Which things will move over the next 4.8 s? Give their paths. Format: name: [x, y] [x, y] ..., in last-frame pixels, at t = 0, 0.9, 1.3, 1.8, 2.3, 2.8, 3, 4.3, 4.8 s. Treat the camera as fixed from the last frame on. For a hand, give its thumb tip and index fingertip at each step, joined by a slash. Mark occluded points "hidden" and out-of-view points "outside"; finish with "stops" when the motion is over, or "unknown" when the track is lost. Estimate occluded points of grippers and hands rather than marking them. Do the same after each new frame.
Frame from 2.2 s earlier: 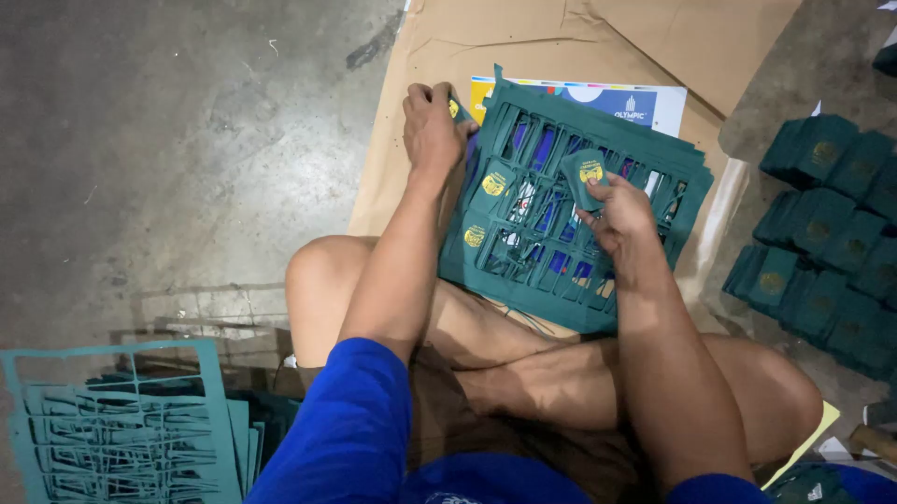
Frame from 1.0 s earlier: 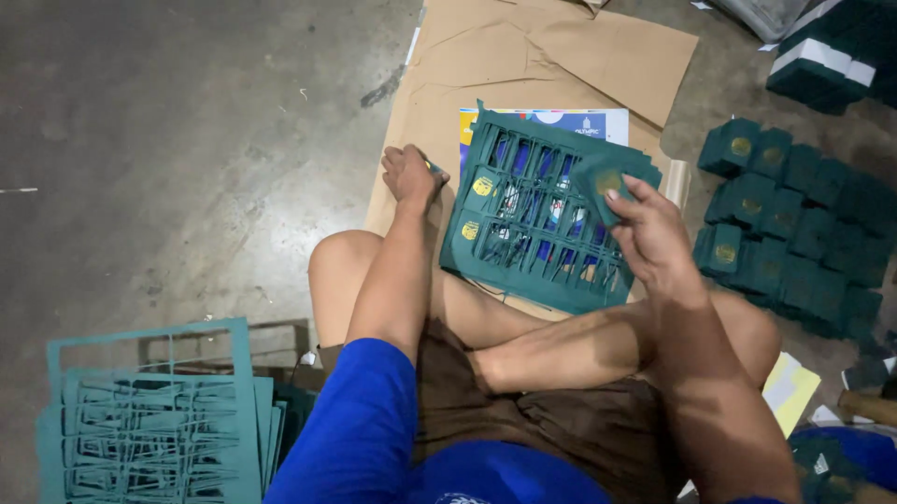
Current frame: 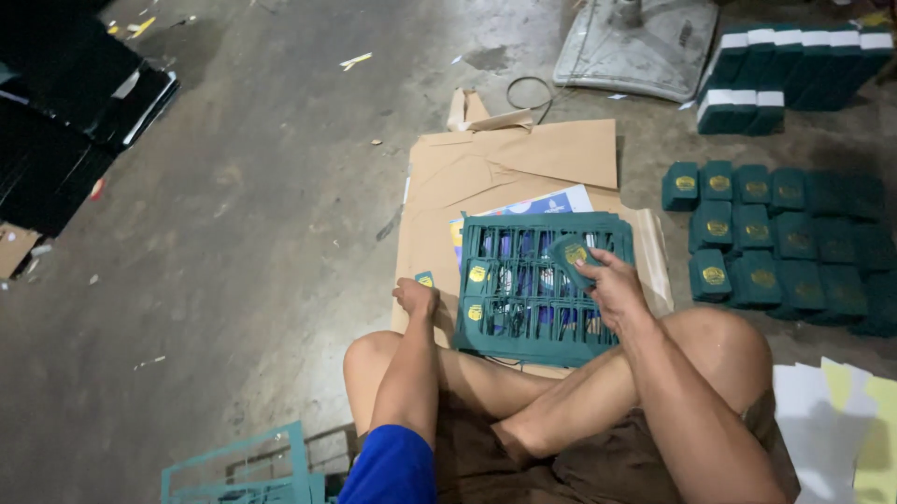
thick stack of green tags with gold logo: [573, 259] [587, 269] [533, 278] [516, 295] [520, 297] [521, 305] [523, 304] [504, 317] [510, 318]
small stack of green tags with gold logo: [425, 281] [433, 272] [502, 289] hidden hidden hidden hidden hidden hidden
left hand: [428, 290]/[405, 284] [437, 277]/[431, 279] [491, 291]/[500, 301] [522, 310]/[497, 265] [537, 294]/[528, 280] [517, 282]/[518, 289] [515, 277]/[517, 272] [483, 286]/[510, 305] [496, 299]/[529, 322]
right hand: [579, 263]/[583, 249] [589, 271]/[595, 254] [539, 282]/[534, 267] [531, 293]/[514, 282] [542, 290]/[528, 273] [534, 296]/[516, 274] [530, 296]/[514, 278] [500, 322]/[503, 307] [537, 302]/[535, 311]

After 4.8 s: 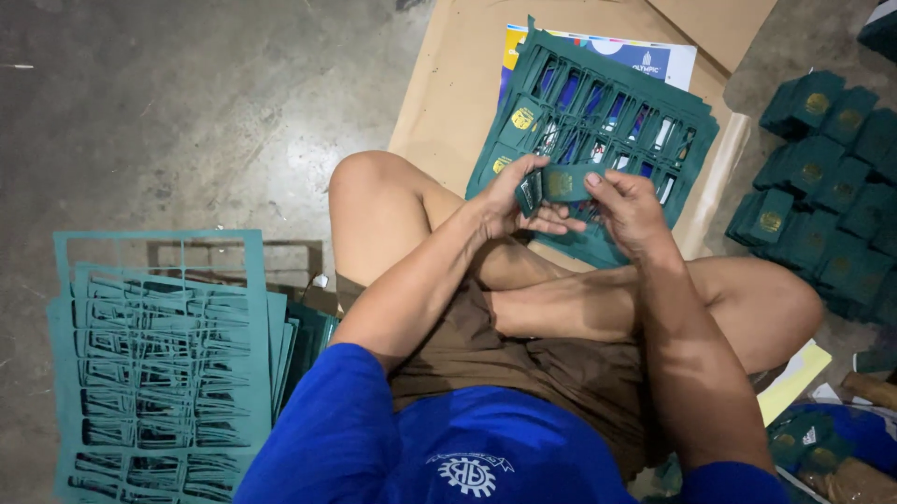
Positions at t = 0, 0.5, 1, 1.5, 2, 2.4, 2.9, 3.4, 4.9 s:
thick stack of green tags with gold logo: [549, 186] [549, 187] [532, 177] [549, 176] [553, 180] [545, 184] [545, 184] [543, 187] [538, 196]
left hand: [541, 156]/[569, 198] [541, 155]/[576, 191] [519, 131]/[538, 142] [522, 133]/[545, 113] [553, 155]/[526, 131] [532, 145]/[535, 160] [526, 151]/[537, 175] [534, 155]/[546, 176] [536, 164]/[550, 178]
right hand: [593, 179]/[583, 189] [597, 180]/[577, 185] [579, 175]/[549, 177] [567, 189]/[554, 176] [559, 190]/[567, 166] [556, 201]/[557, 171] [572, 186]/[569, 186] [587, 187]/[580, 184] [594, 194]/[589, 191]

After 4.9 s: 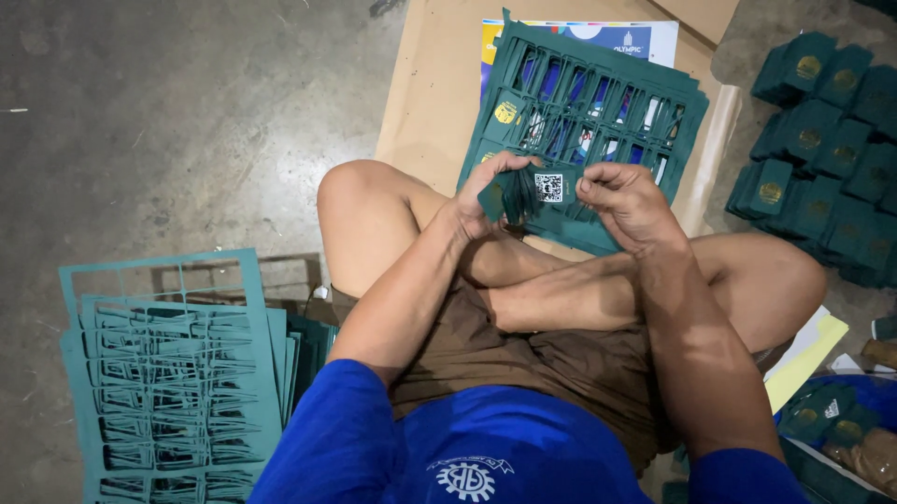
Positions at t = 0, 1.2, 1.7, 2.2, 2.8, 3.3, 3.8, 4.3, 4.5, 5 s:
thick stack of green tags with gold logo: [528, 190] [527, 193] [528, 192] [529, 192] [533, 182] [534, 182] [530, 165] [548, 180] [555, 185] [562, 186]
left hand: [524, 158]/[539, 172] [526, 159]/[539, 173] [525, 159]/[543, 169] [526, 159]/[541, 170] [512, 142]/[512, 159] [531, 146]/[532, 137] [547, 161]/[538, 144] [569, 215]/[547, 123] [567, 226]/[570, 154] [588, 237]/[594, 162]
right hand: [585, 185]/[580, 182] [585, 186]/[575, 179] [585, 185]/[574, 180] [583, 183]/[570, 181] [530, 207]/[542, 170] [537, 195]/[541, 163] [542, 199]/[547, 172] [535, 208]/[560, 204] [534, 208]/[558, 204] [549, 211]/[567, 198]

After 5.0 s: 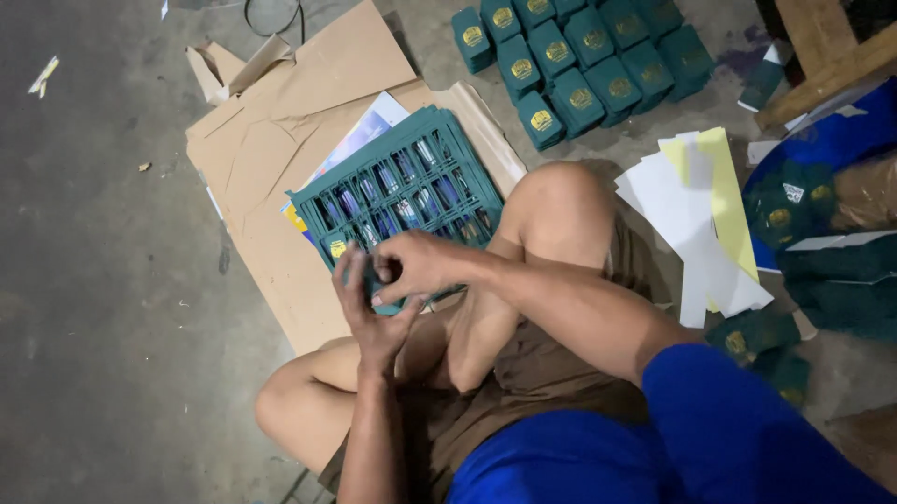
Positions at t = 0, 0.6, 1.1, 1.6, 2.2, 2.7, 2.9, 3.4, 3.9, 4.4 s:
thick stack of green tags with gold logo: [376, 276] [595, 136] [595, 146] [593, 149] [622, 127] [611, 131] [608, 133] [611, 131] hidden hidden
left hand: [423, 291]/[361, 256] [378, 280]/[322, 260] [381, 284]/[330, 260] [384, 282]/[342, 257] [386, 275]/[349, 254] [389, 275]/[355, 252] [391, 275]/[360, 251] [388, 274]/[358, 252] [333, 290]/[322, 285] [306, 266]/[310, 265]
right hand: [381, 301]/[390, 277] [568, 123]/[595, 109] [571, 137]/[591, 122] [571, 139]/[591, 113] [606, 99]/[594, 94] [590, 138]/[570, 108] [584, 136]/[571, 114] [595, 135]/[569, 117] [614, 101]/[602, 92] [374, 227]/[366, 213]

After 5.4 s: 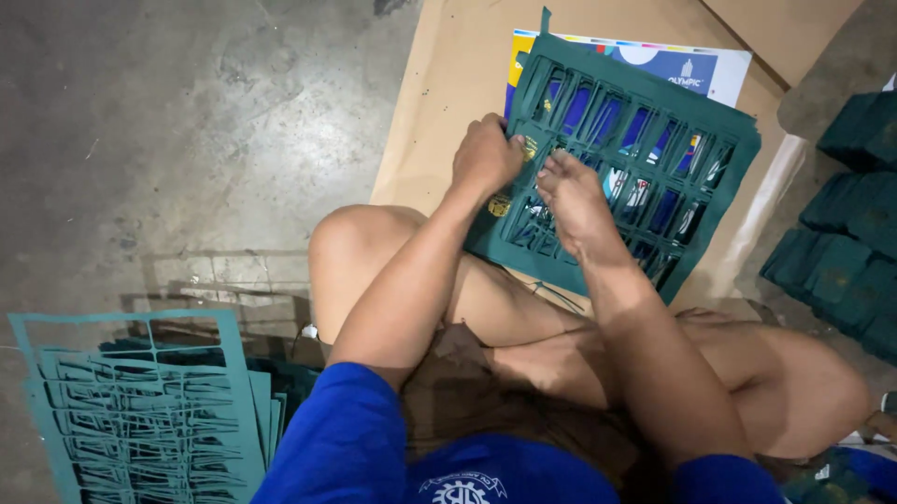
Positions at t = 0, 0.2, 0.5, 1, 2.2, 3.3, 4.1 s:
left hand: [520, 138]/[502, 127] [517, 142]/[500, 130] [519, 143]/[503, 133] [527, 149]/[518, 144] [527, 159]/[526, 137] [533, 165]/[536, 145] [534, 146]/[522, 119]
right hand: [538, 175]/[543, 150] [544, 171]/[544, 152] [539, 173]/[548, 151] [544, 173]/[544, 153] [540, 162]/[545, 159] [529, 101]/[512, 74] [601, 37]/[616, 13]

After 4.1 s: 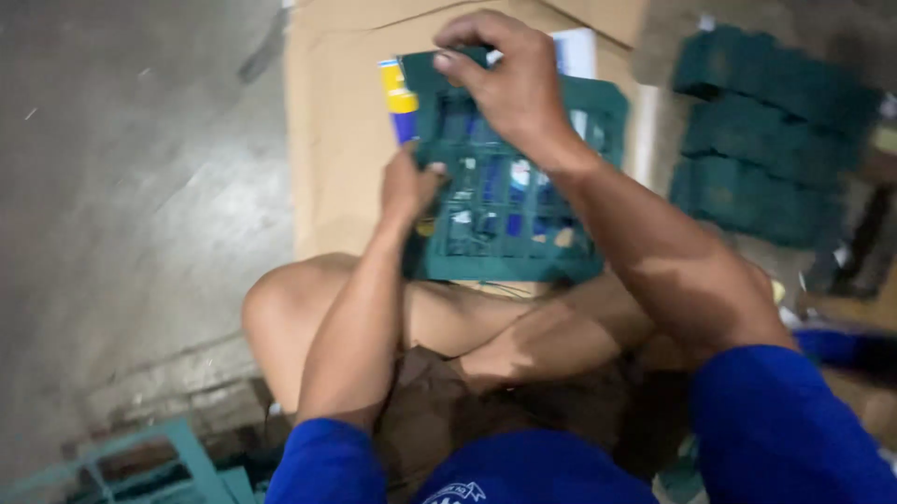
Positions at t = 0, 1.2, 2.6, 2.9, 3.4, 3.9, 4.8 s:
stack of green die-cut sheets: [514, 175] [491, 168] [505, 179] [502, 181] [503, 183] [492, 184] [493, 180]
left hand: [440, 167]/[422, 146] [386, 141]/[403, 156] [420, 167]/[420, 157] [423, 170]/[417, 160] [423, 173]/[411, 155] [419, 179]/[410, 151] [416, 166]/[411, 150]
right hand: [450, 62]/[454, 40] [419, 185]/[426, 174] [447, 156]/[449, 150] [445, 158]/[446, 150] [457, 153]/[456, 139] [429, 126]/[419, 51] [434, 110]/[417, 34]

